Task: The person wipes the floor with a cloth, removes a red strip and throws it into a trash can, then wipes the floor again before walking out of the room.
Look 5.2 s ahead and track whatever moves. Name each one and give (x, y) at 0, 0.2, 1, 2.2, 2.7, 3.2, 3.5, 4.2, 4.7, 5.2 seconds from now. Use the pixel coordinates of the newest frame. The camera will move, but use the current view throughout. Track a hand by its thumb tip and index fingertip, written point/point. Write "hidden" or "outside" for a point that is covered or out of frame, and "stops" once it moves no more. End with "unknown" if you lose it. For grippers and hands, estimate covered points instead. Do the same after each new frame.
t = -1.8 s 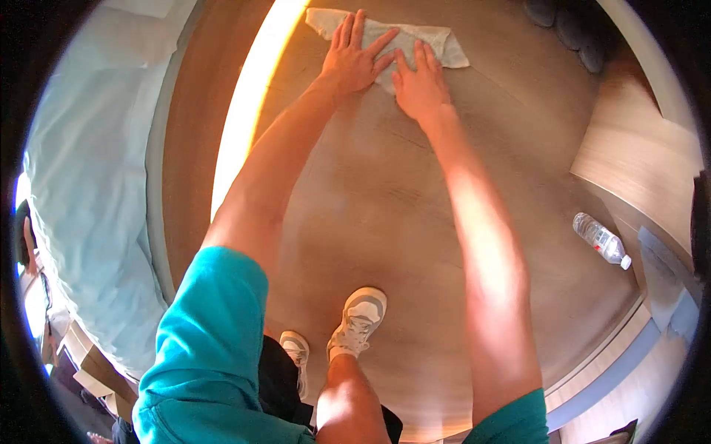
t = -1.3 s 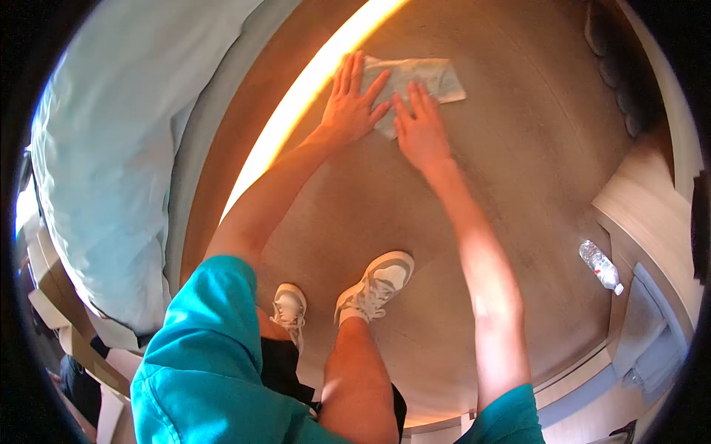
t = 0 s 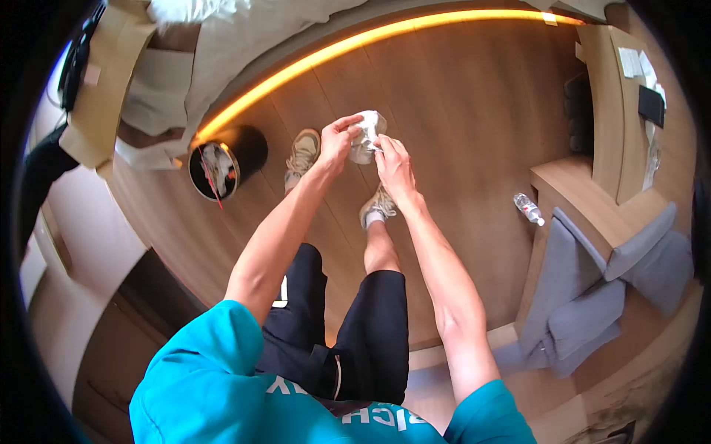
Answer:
white cleaning cloth: (366, 135) (369, 150) (368, 240) (439, 297) (452, 318) (470, 311) (466, 281) (446, 232) (432, 170) (430, 214)
left hand: (359, 127)/(362, 118) (363, 143)/(363, 129) (355, 238)/(353, 224) (425, 304)/(421, 297) (439, 320)/(434, 317) (458, 317)/(453, 312) (455, 300)/(444, 291) (451, 256)/(443, 243) (435, 181)/(428, 169) (438, 229)/(431, 217)
right hand: (378, 151)/(377, 142) (381, 170)/(377, 158) (377, 232)/(383, 219) (452, 293)/(458, 282) (460, 315)/(464, 309) (479, 308)/(482, 302) (482, 290)/(487, 278) (458, 250)/(458, 237) (434, 180)/(432, 169) (438, 230)/(435, 219)

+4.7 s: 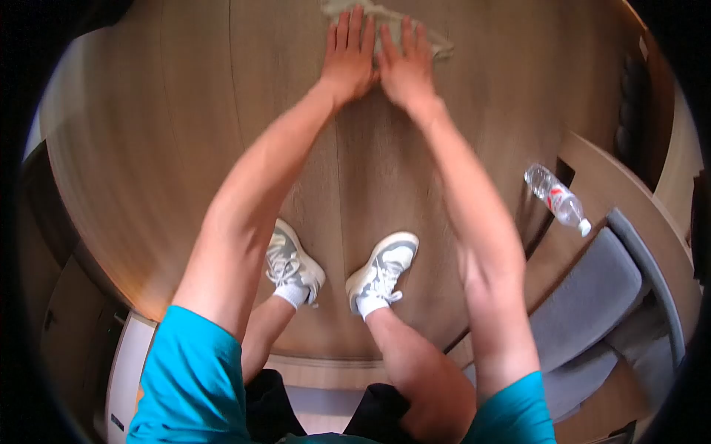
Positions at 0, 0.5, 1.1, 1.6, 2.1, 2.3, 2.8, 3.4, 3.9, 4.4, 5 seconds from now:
white cleaning cloth: (383, 27) (350, 133) (389, 3) (403, 123) (482, 26) (434, 105) (327, 14) (298, 126) outside (434, 170) (466, 56)
left hand: (382, 56)/(374, 18) (360, 174)/(352, 140) (393, 43)/outside (407, 178)/(404, 139) (472, 49)/(474, 18) (424, 150)/(427, 111) (329, 52)/(318, 18) (317, 177)/(301, 139) (421, 1)/outside (422, 210)/(438, 180) (450, 103)/(460, 68)
right hand: (381, 52)/(384, 25) (358, 176)/(357, 147) (391, 31)/(391, 5) (405, 170)/(410, 142) (476, 52)/(475, 27) (430, 148)/(426, 120) (338, 47)/(324, 23) (324, 173)/(307, 150) (424, 5)/outside (420, 220)/(431, 189) (452, 108)/(456, 80)

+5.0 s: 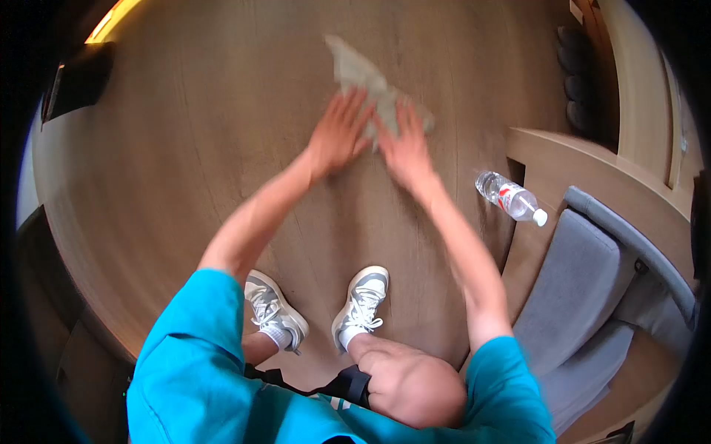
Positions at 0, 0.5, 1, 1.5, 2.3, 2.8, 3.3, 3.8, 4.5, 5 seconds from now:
white cleaning cloth: (378, 91) (263, 100) (234, 173) (176, 108) (158, 132) (176, 162) (173, 105) (200, 27) outside (283, 44)
left hand: (373, 140)/(374, 105) (278, 139)/(259, 107) (266, 211)/(242, 186) (198, 135)/(175, 118) (179, 149)/(158, 140) (186, 177)/(165, 165) (183, 113)/(162, 103) (202, 38)/(191, 20) outside (283, 72)/(292, 41)
right hand: (378, 143)/(374, 117) (283, 131)/(266, 115) (265, 207)/(244, 196) (199, 123)/(187, 112) (173, 139)/(162, 133) (202, 186)/(193, 174) (190, 124)/(182, 115) (207, 50)/(200, 38) outside (293, 102)/(281, 76)

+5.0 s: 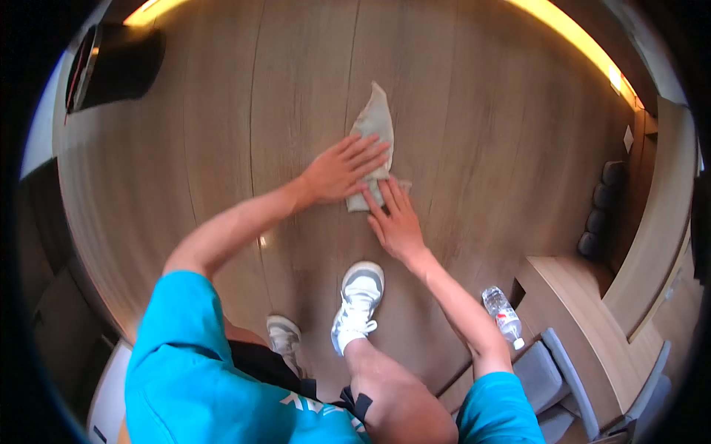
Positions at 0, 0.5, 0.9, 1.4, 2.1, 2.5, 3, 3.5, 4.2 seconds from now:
white cleaning cloth: (374, 150) (435, 60) (382, 160) (307, 245) (158, 428) (157, 415) (146, 434) (164, 428) (172, 415)
left hand: (367, 184)/(385, 153) (430, 71)/(425, 33) (374, 190)/(393, 162) (308, 240)/(316, 235) (145, 439)/(155, 426) (165, 421)/(163, 409) (133, 425)/(148, 421) (146, 435)/(150, 422) (164, 410)/(168, 404)
right hand: (370, 217)/(365, 190) (424, 107)/(429, 84) (372, 217)/(370, 196) (322, 272)/(315, 258) (164, 436)/(169, 413) (150, 422)/(149, 412) outside/(153, 442) (166, 430)/(181, 408) (165, 418)/(169, 407)

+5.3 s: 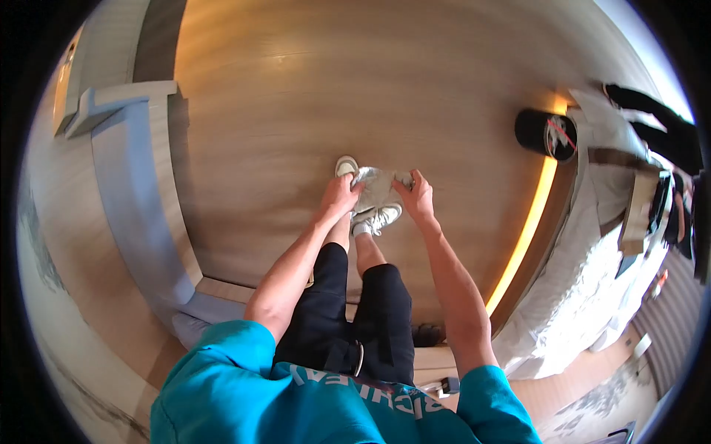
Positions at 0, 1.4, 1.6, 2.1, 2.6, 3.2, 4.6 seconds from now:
white cleaning cloth: (375, 186) (390, 37) (376, 32) (356, 25) (402, 3) (390, 64) (359, 111)
left hand: (363, 184)/(353, 183) (379, 49)/(376, 59) (364, 49)/(364, 60) (363, 41)/(379, 47) (418, 5)/(427, 15) (407, 60)/(412, 66) (365, 100)/(363, 117)
right hand: (393, 182)/(405, 179) (388, 16)/(386, 8) (375, 12)/(373, 6) (337, 15)/(326, 17) outside/(371, 3) (377, 64)/(367, 70) (365, 96)/(358, 108)

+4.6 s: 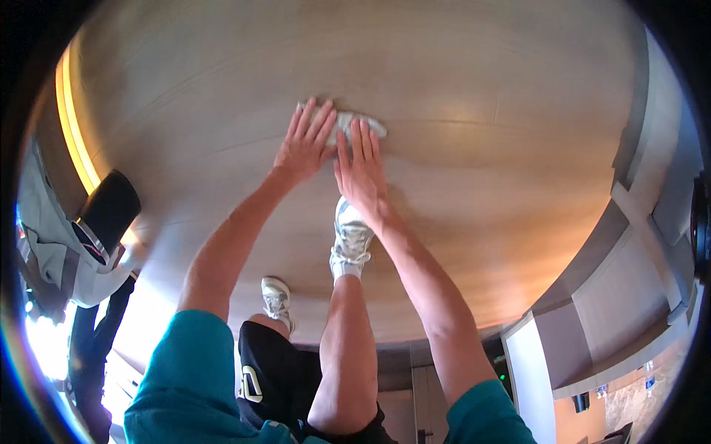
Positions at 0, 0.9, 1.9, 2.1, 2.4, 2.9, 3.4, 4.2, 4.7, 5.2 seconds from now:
white cleaning cloth: (343, 123) (395, 130) (322, 153) (313, 141) (259, 16) (281, 194) outside (419, 69) (405, 180) (502, 94)
left hand: (336, 148)/(333, 112) (379, 152)/(394, 122) (316, 171)/(313, 140) (306, 161)/(302, 129) (255, 34)/(249, 6) (280, 210)/(270, 188) outside (400, 80)/(418, 53) (388, 199)/(406, 174) (485, 106)/(507, 88)
right hand: (334, 161)/(344, 131) (380, 159)/(394, 134) (316, 191)/(320, 160) (309, 173)/(308, 144) (260, 47)/(262, 21) (294, 228)/(283, 203) (377, 19)/outside (412, 100)/(421, 77) (391, 204)/(403, 184) (490, 113)/(501, 97)

